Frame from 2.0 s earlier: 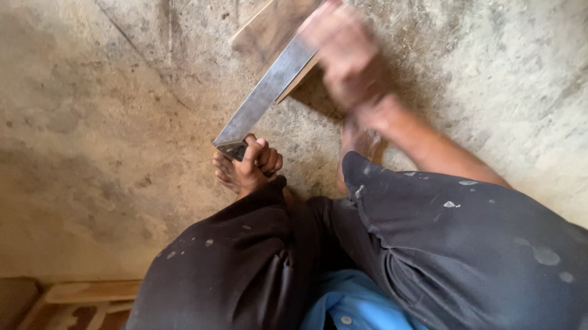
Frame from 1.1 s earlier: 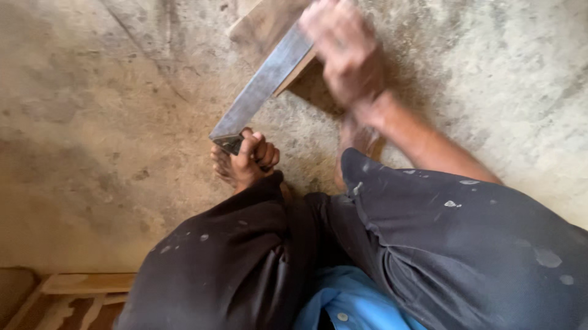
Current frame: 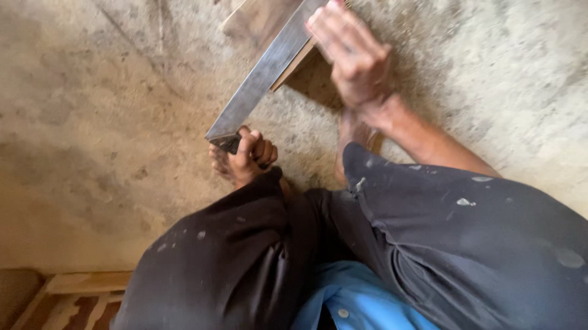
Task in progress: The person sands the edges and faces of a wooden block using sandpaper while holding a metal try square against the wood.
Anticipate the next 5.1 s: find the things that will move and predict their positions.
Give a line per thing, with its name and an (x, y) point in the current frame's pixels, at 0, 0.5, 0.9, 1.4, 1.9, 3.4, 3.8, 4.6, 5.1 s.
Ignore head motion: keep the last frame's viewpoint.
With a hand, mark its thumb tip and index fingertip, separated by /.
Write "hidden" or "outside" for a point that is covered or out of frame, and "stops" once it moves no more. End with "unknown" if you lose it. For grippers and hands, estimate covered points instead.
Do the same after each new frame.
metal try square with black handle: (248, 95) (244, 91) (246, 88) (256, 87) (314, 39) (275, 51) (283, 53) (286, 37) (287, 37)
folded red sandpaper: (331, 9) (318, 37) (297, 44) (312, 1) outside (290, 35) (309, 27) (299, 65) (299, 64)
left hand: (221, 151)/(247, 147) (229, 129)/(231, 148) (221, 123)/(225, 143) (254, 122)/(253, 135) (275, 87)/(271, 105) (240, 90)/(226, 60) (246, 62)/(228, 54) (263, 63)/(237, 59) (263, 63)/(237, 58)
right hand: (312, 44)/(301, 37) (336, 46)/(306, 43) (319, 55)/(296, 42) (335, 49)/(282, 33) (487, 15)/outside (304, 54)/(281, 43) (311, 36)/(314, 24) (283, 65)/(288, 55) (287, 62)/(294, 55)

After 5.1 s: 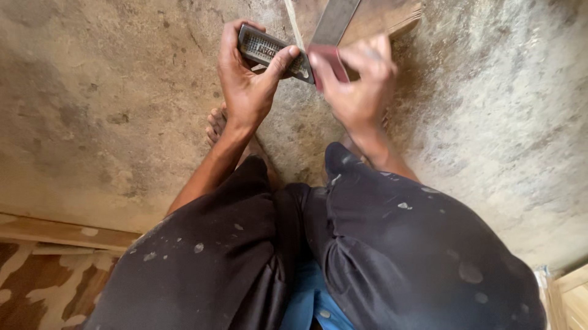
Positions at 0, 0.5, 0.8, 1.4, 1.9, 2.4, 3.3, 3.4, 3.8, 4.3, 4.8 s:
metal try square with black handle: (329, 31) (336, 26) (334, 26) (281, 59) (322, 35) (322, 33) (322, 32) (325, 27) (322, 19) (319, 29) (323, 31)
folded red sandpaper: (328, 64) (326, 52) (329, 51) (328, 49) (328, 73) (330, 78) (322, 68) (321, 55) (326, 52) (327, 75) (327, 69)
left hand: (293, 48)/(265, 29) (295, 53)/(263, 35) (294, 50)/(262, 40) (297, 49)/(265, 41) (288, 49)/(259, 31) (290, 40)/(258, 31) (287, 50)/(255, 32) (286, 48)/(256, 30) (283, 41)/(253, 23) (284, 46)/(253, 29) (288, 43)/(257, 27)
right hand: (316, 57)/(327, 53) (315, 49)/(328, 45) (314, 48)/(328, 44) (315, 46)/(322, 40) (311, 67)/(323, 61) (314, 56)/(320, 51) (314, 68)/(326, 64) (315, 61)/(328, 59) (317, 60)/(327, 51) (314, 75)/(310, 81) (314, 66)/(310, 79)

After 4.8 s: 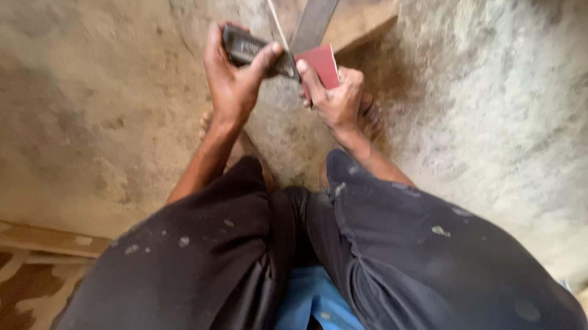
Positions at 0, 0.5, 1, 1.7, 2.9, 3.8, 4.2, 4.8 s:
metal try square with black handle: (311, 31) (309, 26) (307, 18) (277, 59) outside (278, 11) (274, 16) (291, 20)
folded red sandpaper: (318, 69) (316, 67) (319, 71) (314, 41) (271, 114) (305, 96) stops
left hand: (277, 45)/(246, 31) (274, 45)/(245, 30) (271, 36)/(239, 21) (272, 45)/(244, 33) (250, 50)/(216, 41) (193, 28)/(194, 17) (189, 11)/(197, 18) (218, 9)/(225, 22)
right hand: (305, 66)/(302, 80) (302, 63)/(303, 78) (301, 59)/(306, 77) (295, 52)/(321, 72) (285, 120)/(295, 119) (345, 143)/(365, 123) (344, 128)/(364, 97) (301, 135)/(298, 121)

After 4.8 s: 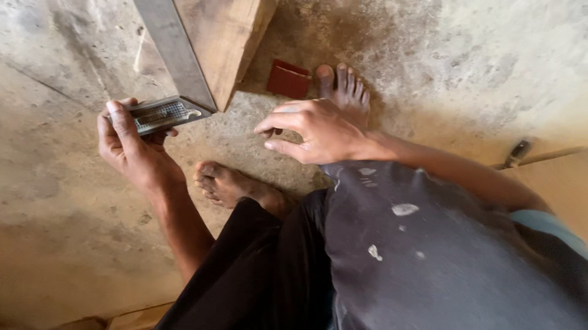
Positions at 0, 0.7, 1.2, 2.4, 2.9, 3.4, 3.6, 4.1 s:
metal try square with black handle: (179, 55) (182, 74) (170, 70) (159, 35) (160, 34) (162, 33) (161, 32) (169, 32)
folded red sandpaper: (288, 80) (287, 96) (303, 87) (318, 31) (318, 36) (316, 48) stops
left hand: (108, 110)/(128, 109) (117, 123)/(117, 114) (90, 132)/(119, 133) (92, 106)/(130, 112) (92, 105)/(131, 112) (94, 103)/(132, 110) (95, 102)/(134, 109) (97, 98)/(135, 106)
right hand: (268, 146)/(258, 133) (288, 132)/(286, 117) (297, 99)/(294, 89) (290, 80)/(280, 59) (293, 85)/(281, 66) (292, 89)/(270, 50) (295, 88)/(271, 47) (297, 73)/(288, 72)

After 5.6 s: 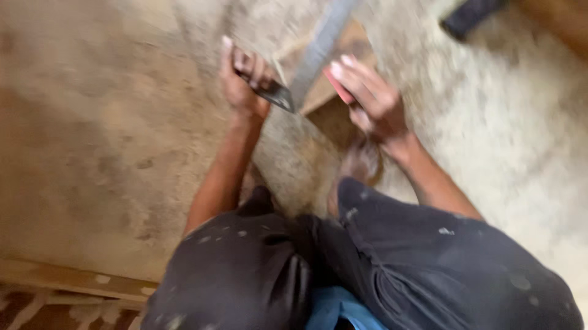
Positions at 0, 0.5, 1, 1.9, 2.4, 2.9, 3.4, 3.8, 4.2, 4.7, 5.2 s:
metal try square with black handle: (312, 60) (381, 182) (383, 186) (371, 202) (381, 189) (369, 193) (376, 188) (369, 189) (363, 193) stops
folded red sandpaper: (338, 84) (360, 202) (366, 211) hidden hidden (397, 176) (364, 207) (373, 205) (384, 200) (371, 202) (364, 220)
left hand: (222, 43)/(237, 70) (316, 160)/(321, 178) (318, 167)/(322, 185) (317, 170)/(321, 188) (316, 168)/(318, 187) (314, 157)/(313, 178) (317, 153)/(318, 174) stops
right hand: (358, 91)/(340, 74) (363, 214)/(355, 198) (363, 216)/(367, 193) (349, 231)/(377, 185) (364, 216)/(367, 198) (398, 204)/(398, 190) (367, 222)/(369, 203) (383, 225)/(374, 199) (378, 218)/(381, 192) (343, 234)/(361, 199) (367, 221)/(361, 209)

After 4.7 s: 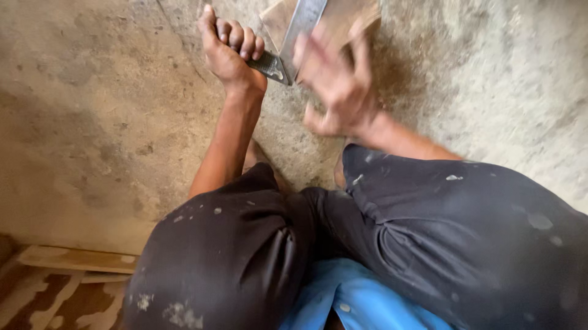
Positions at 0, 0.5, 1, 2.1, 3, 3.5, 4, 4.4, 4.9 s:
metal try square with black handle: (297, 35) (299, 37) (302, 40) (302, 39) (293, 46) (310, 18) (307, 33) (293, 39) (304, 38)
folded red sandpaper: (311, 48) (312, 76) outside (330, 3) (314, 45) (311, 43) (301, 64) (295, 61) (299, 71)
left hand: (202, 12)/(223, 41) (206, 15)/(224, 44) (210, 19)/(226, 49) (210, 15)/(227, 44) (210, 15)/(228, 43) (209, 15)/(228, 46) (211, 14)/(227, 47) (193, 37)/(210, 67) (205, 21)/(225, 52)
right hand: (294, 109)/(297, 51) (317, 75)/(303, 63) outside/(317, 8) (332, 12)/outside (303, 42)/(310, 13) (298, 45)/(307, 37) (295, 58)/(306, 58) (290, 52)/(297, 54) (295, 55)/(296, 58)

